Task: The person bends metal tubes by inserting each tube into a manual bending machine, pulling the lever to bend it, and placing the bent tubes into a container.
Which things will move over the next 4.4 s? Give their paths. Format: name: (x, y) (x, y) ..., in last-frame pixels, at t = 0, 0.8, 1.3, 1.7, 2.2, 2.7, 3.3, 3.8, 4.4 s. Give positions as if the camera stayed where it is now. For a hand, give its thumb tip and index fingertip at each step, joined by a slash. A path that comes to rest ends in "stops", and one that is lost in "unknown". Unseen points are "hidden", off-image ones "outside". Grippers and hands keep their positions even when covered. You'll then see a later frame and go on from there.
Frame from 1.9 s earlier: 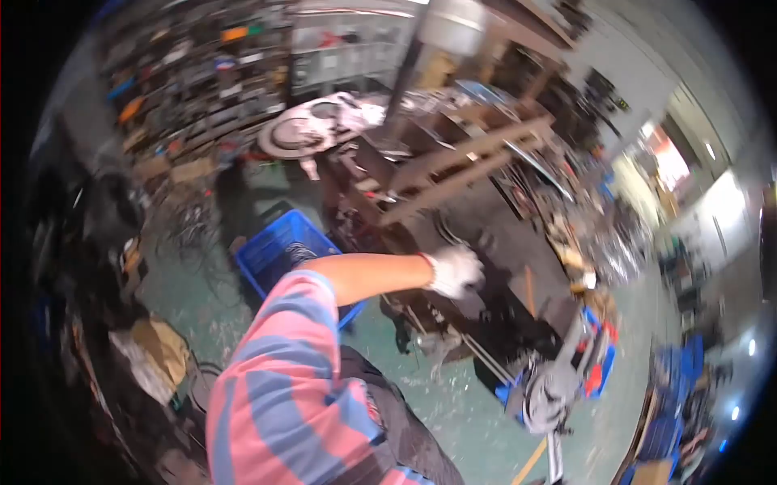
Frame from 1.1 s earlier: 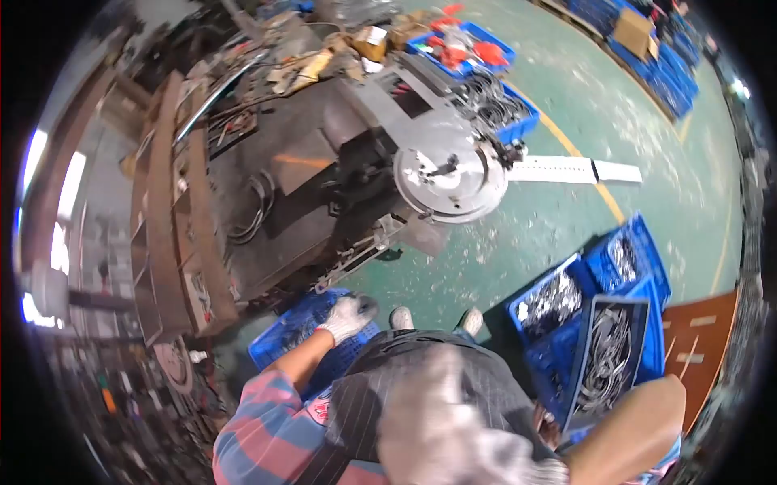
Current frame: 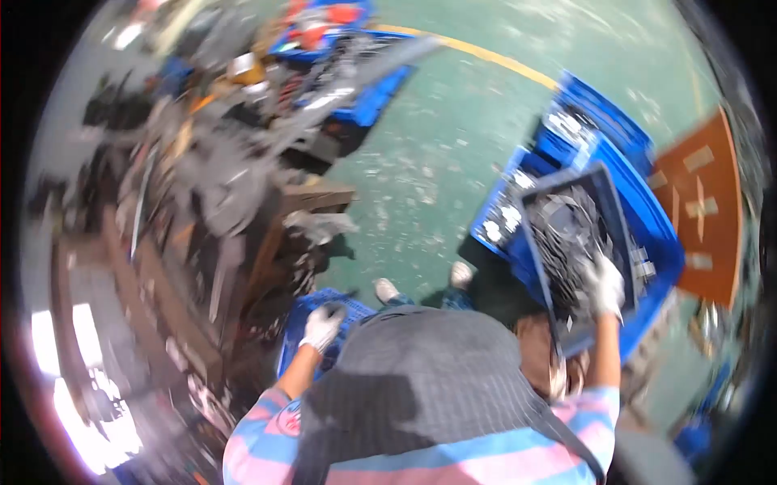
perforated metal bending lever: (362, 79) (362, 79) (362, 79) (362, 79) (362, 79) (343, 107) (349, 105) (377, 152) (362, 240)
curved metal tube: (588, 252) (259, 200) (262, 198) (263, 189) (267, 189) (270, 196) (266, 199) (242, 207) (247, 187)
left hand: (343, 309)/(341, 306) (270, 270)/(257, 245) (266, 234)/(257, 225) (259, 231)/(248, 225) (263, 223)/(251, 217) (263, 232)/(253, 223) (262, 225)/(250, 222) (250, 225)/(224, 213) (249, 232)/(242, 223)
right hand: (587, 262)/(591, 257) (259, 205)/(270, 223) (254, 178)/(269, 203) (259, 181)/(280, 191) (260, 165)/(280, 172) (367, 53)/(393, 57) (380, 46)/(406, 55) (427, 130)/(445, 132) (426, 293)/(436, 291)

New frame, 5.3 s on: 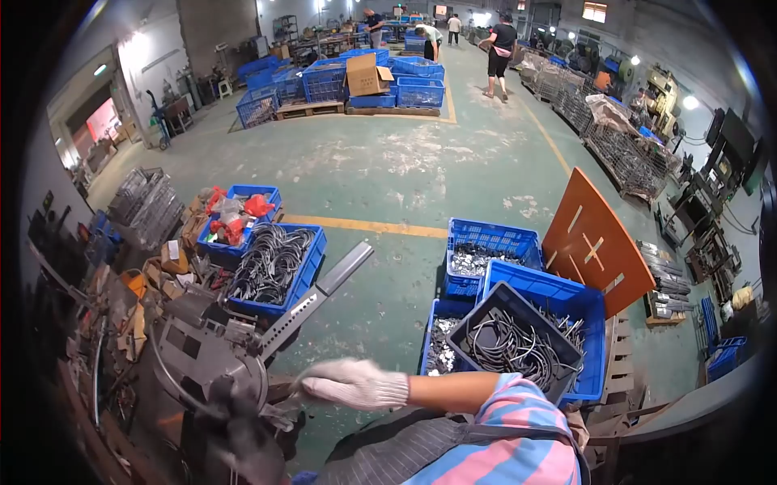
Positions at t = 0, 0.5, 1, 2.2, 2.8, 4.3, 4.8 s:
perforated metal bending lever: (310, 302) (310, 302) (310, 302) (317, 300) (327, 301) (312, 296) (313, 294)
curved metal tube: (209, 412) (301, 436) (283, 394) (271, 388) (269, 381) hidden hidden
left hand: (251, 410)/(240, 397) (253, 432)/(209, 418) (287, 423)/(273, 415) (276, 407)/(261, 404) stops
right hand: (308, 378)/(303, 368) (296, 372)/(295, 386) (266, 367)/(274, 385) (334, 251)/(337, 243) (330, 259)/(345, 259) (359, 258)/(360, 257) unknown

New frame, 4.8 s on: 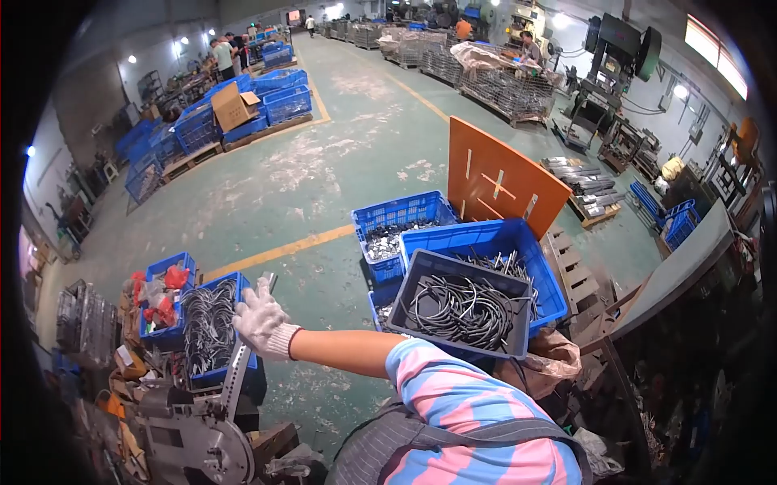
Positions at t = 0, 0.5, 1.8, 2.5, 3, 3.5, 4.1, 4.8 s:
curved metal tube: hidden hidden hidden hidden (491, 286) (461, 269) (315, 414) (270, 442)

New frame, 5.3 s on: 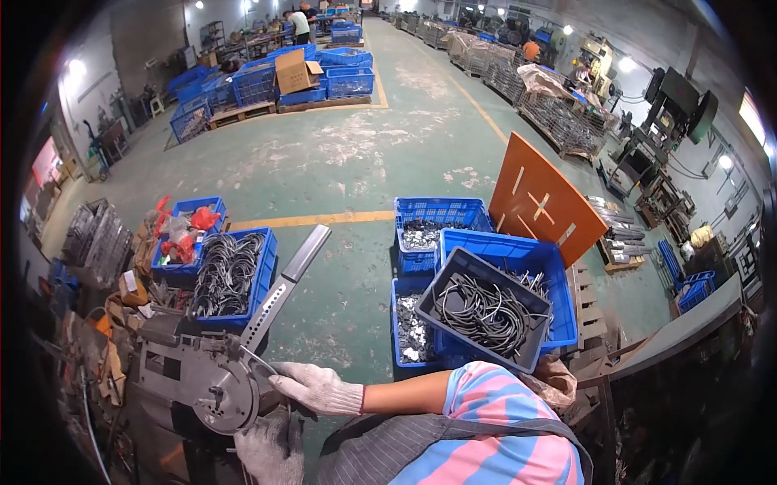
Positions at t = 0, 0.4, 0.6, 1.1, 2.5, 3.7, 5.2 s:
perforated metal bending lever: (280, 290) (280, 290) (280, 290) (280, 290) (330, 331) (282, 290) (284, 292)
curved metal tube: (287, 390) (283, 399) (276, 401) (261, 385) (256, 395) hidden (269, 396)
left hand: (295, 420)/(282, 412) (294, 434)/(282, 418) (290, 434)/(277, 426) (273, 413)/(263, 410) (265, 415)/(249, 410) (261, 404)/(252, 401) (283, 403)/(269, 408)
right hand: (274, 378)/(270, 368) (274, 387)/(275, 378) (262, 386)/(271, 402) (248, 369)/(263, 387) (364, 308)/(363, 301) (310, 268)/(309, 253) (253, 367)/(264, 373)

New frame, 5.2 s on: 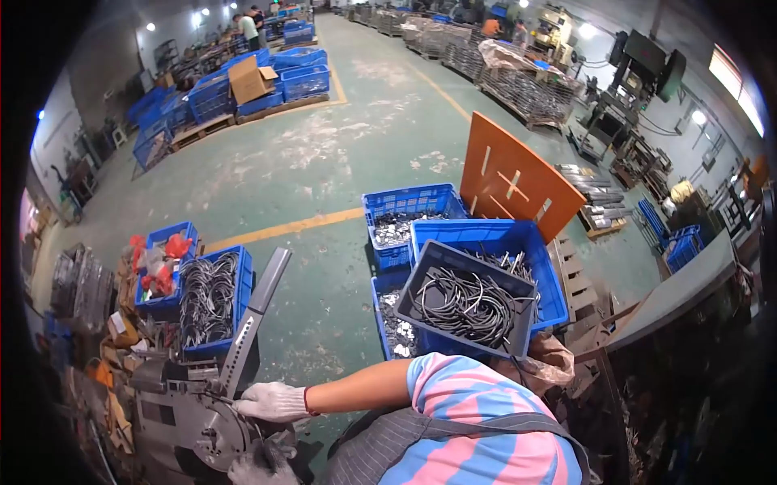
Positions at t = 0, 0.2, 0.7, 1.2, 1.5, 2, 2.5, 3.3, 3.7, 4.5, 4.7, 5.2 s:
perforated metal bending lever: (251, 320) (251, 320) (251, 320) (251, 320) (251, 320) (251, 320) (268, 319) (343, 434) (256, 322) stops
curved metal tube: (257, 432) (256, 431) (253, 431) (248, 422) (246, 418) (246, 417) (243, 418) (241, 432) (237, 430) outside outside hidden
left hand: (270, 438)/(259, 443) (269, 435)/(257, 441) (265, 439)/(253, 438) (263, 443)/(249, 445) (262, 442)/(250, 446) (263, 444)/(248, 443) (261, 444)/(249, 450) (258, 456)/(247, 449) (257, 454)/(244, 450) outside outside unknown
right hand: (236, 406)/(249, 408) (236, 405)/(249, 410) (234, 409)/(249, 414) (230, 407)/(251, 423) (232, 407)/(253, 423) (232, 407)/(252, 420) (256, 272)/(264, 267) (408, 445)/(408, 433) (265, 285)/(258, 277) (344, 322)/(332, 295) (454, 331)/(464, 309) (423, 317)/(433, 309)

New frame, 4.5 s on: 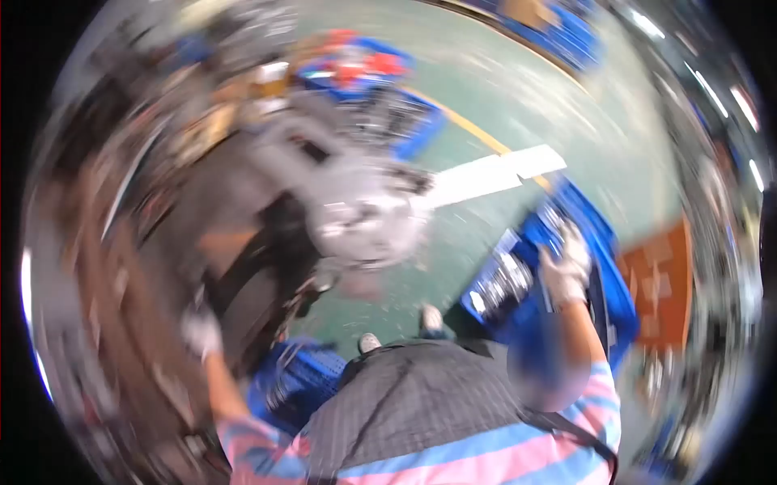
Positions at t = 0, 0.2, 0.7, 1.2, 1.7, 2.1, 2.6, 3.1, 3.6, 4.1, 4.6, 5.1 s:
perforated metal bending lever: (492, 173) (492, 173) (492, 173) (492, 173) (492, 173) (492, 173) (492, 173) (492, 181) (496, 212) (465, 338) (488, 178) (530, 181)
curved metal tube: hidden hidden (567, 289) (626, 305) (502, 241) (446, 245) (432, 237) (434, 235) (435, 244) (424, 237) (421, 246) (430, 291)
left hand: (202, 305)/(193, 306) (200, 304)/(187, 306) (175, 248)/(159, 242) (250, 286)/(228, 267) (481, 325)/(475, 305) (421, 303)/(416, 286) (418, 280)/(416, 262) (422, 270)/(415, 258) (420, 268)/(417, 255) (399, 278)/(411, 253) (404, 277)/(410, 256) (479, 295)/(461, 276)
right hand: (548, 249)/(563, 224) (569, 334)/(586, 328) (552, 302)/(561, 305) (622, 306)/(619, 311) (505, 242)/(487, 251) (446, 231)/(433, 250) (431, 209)/(426, 239) (542, 147)/(539, 144) (547, 203)/(545, 199) (496, 384)/(512, 369) (540, 163)/(537, 151) (467, 266)/(450, 261)

